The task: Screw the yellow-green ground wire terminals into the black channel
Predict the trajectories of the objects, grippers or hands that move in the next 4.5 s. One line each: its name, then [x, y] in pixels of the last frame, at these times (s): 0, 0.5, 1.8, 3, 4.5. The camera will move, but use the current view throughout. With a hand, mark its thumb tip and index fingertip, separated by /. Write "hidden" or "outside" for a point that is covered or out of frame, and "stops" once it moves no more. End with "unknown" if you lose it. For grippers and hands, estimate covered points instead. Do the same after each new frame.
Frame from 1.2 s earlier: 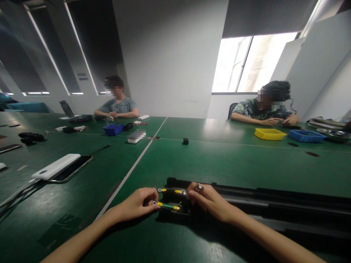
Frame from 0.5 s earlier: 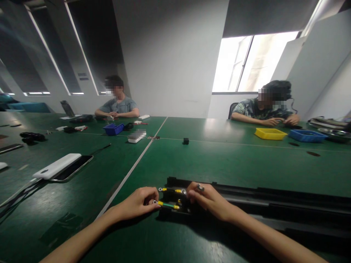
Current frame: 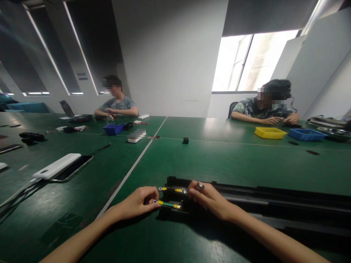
right hand: [189, 189]/[193, 199] [189, 194]/[191, 200] [188, 195]/[189, 199] [188, 199]/[191, 202] [188, 198]/[192, 203]

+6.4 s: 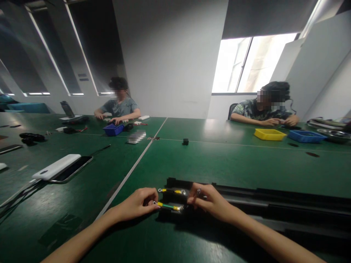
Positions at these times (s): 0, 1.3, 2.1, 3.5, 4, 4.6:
right hand: [189, 201]/[194, 204] [190, 201]/[193, 203] [190, 202]/[191, 205] [192, 188]/[192, 198] [189, 192]/[188, 199] [188, 193]/[188, 200]

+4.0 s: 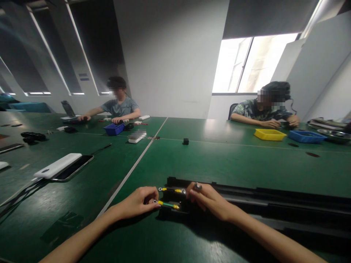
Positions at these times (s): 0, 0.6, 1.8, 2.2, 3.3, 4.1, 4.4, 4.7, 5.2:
black wire with yellow sleeves and ring terminals: [190, 195] [190, 195] [189, 197] [190, 196] [191, 199] stops
right hand: [189, 190]/[188, 198] [188, 192]/[188, 199] [187, 193]/[189, 200] [188, 194]/[189, 200] [187, 199]/[189, 204] [188, 203]/[187, 206] stops

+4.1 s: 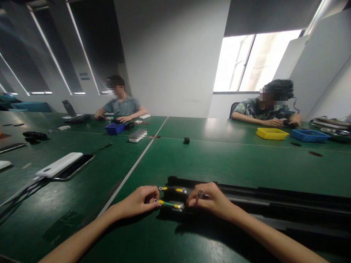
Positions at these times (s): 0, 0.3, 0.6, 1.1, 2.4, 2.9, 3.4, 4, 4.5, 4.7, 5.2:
black wire with yellow sleeves and ring terminals: [192, 201] [192, 201] [192, 202] [193, 201] [193, 200] [194, 194] [194, 196] [192, 199] [193, 199] [193, 199] [197, 193]
right hand: [188, 203]/[187, 206] [189, 203]/[187, 205] [189, 203]/[187, 206] [188, 203]/[188, 206] [191, 199]/[188, 204] [188, 189]/[190, 200] [187, 191]/[191, 199] [187, 193]/[191, 199] [187, 193]/[191, 200] [187, 192]/[191, 201] [192, 185]/[194, 197]

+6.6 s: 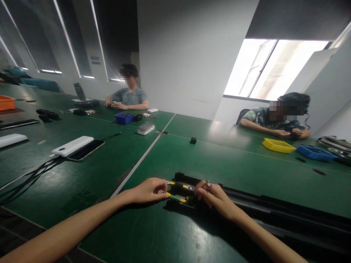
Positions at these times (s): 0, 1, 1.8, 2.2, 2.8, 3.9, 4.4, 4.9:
right hand: [197, 189]/[197, 195] [196, 195]/[194, 199] [195, 199]/[193, 201] [196, 199]/[195, 202] [197, 194]/[195, 201] [203, 182]/[200, 192] [198, 189]/[196, 196] [197, 191]/[193, 195]

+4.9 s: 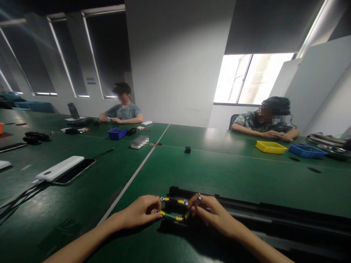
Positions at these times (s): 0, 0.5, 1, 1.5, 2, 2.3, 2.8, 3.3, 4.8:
right hand: [191, 207]/[189, 211] [191, 209]/[190, 214] [193, 212]/[192, 216] [191, 212]/[192, 215] [191, 209]/[190, 215] [191, 211]/[187, 214] [193, 210]/[183, 206] [193, 207]/[184, 209] [191, 214]/[190, 218]

